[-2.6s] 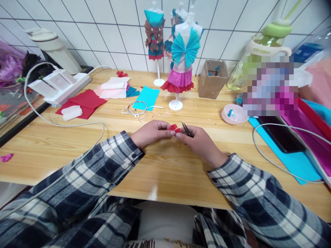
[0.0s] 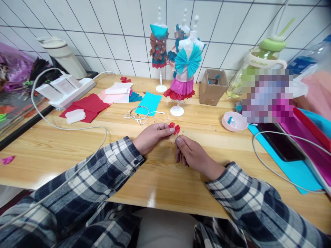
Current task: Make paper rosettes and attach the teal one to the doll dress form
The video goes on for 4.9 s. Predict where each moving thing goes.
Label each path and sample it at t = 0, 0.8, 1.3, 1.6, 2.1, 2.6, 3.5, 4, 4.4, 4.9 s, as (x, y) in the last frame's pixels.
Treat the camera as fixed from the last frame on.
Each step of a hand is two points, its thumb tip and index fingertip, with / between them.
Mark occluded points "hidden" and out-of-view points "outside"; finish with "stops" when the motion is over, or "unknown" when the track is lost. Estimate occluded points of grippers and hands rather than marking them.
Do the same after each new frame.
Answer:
right hand: (176, 139)/(177, 150) (178, 139)/(179, 151) (179, 136)/(178, 152) (178, 137)/(180, 153) (179, 138)/(183, 152) (180, 136)/(178, 151) (179, 135)/(176, 146) (178, 134)/(177, 147) (178, 135)/(177, 147) (181, 134)/(176, 147)

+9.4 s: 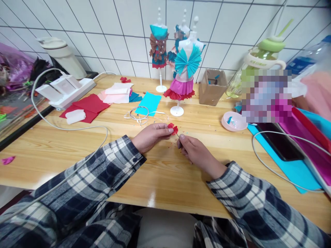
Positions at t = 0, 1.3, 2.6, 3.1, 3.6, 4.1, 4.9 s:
red paper rosette: (173, 128) (175, 133) (174, 136) (176, 138) (177, 136) (178, 137) (174, 127)
small black thread snips: (182, 143) (194, 133) (192, 136) (193, 135) (193, 135) (192, 135) (178, 143)
left hand: (175, 131)/(174, 132) (177, 135)/(174, 137) (179, 145)/(178, 145) (179, 148)/(178, 146) (179, 141)/(178, 142) (180, 142)/(178, 143) (175, 129)/(175, 131)
right hand: (180, 134)/(179, 148) (182, 134)/(180, 135) (179, 139)/(179, 140) (180, 139)/(180, 135) (178, 140)/(179, 131) (179, 142)/(179, 133) (176, 139)/(175, 144)

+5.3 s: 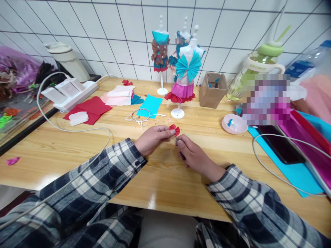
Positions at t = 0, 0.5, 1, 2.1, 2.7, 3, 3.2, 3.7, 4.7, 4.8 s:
small black thread snips: (180, 147) (180, 147) (180, 144) (180, 144) (188, 141) (192, 138) (192, 137) (192, 138) (185, 146) (184, 147)
left hand: (177, 131)/(176, 134) (177, 132)/(176, 134) (177, 134)/(175, 137) (176, 132)/(176, 134) (177, 132)/(176, 135) (178, 135)/(176, 138) (179, 137)/(176, 139) (179, 138)/(176, 139) (177, 132)/(177, 135) (177, 131)/(177, 133)
right hand: (177, 141)/(177, 147) (176, 142)/(178, 149) (180, 139)/(180, 149) (179, 140)/(181, 150) (176, 142)/(177, 145) (179, 140)/(178, 139) (179, 140)/(179, 141) (179, 141)/(179, 141) (184, 135)/(179, 146) (182, 137)/(178, 147)

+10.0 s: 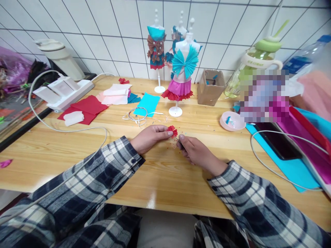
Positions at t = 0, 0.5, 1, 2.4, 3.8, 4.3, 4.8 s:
red paper rosette: (173, 131) (173, 132) (173, 132) (175, 140) (175, 137) (172, 128) (173, 130)
small black thread snips: (182, 145) (182, 145) (187, 134) (189, 136) (187, 136) (181, 152) (180, 151)
left hand: (174, 134)/(173, 135) (174, 134)/(173, 135) (175, 136)/(173, 137) (177, 147)/(177, 146) (177, 142)/(176, 141) (174, 133)/(174, 135) (174, 134)/(174, 135)
right hand: (179, 134)/(180, 149) (178, 135)/(183, 150) (180, 134)/(180, 143) (179, 139)/(180, 141) (177, 141)/(179, 144) (175, 139)/(176, 151) (175, 139)/(179, 153)

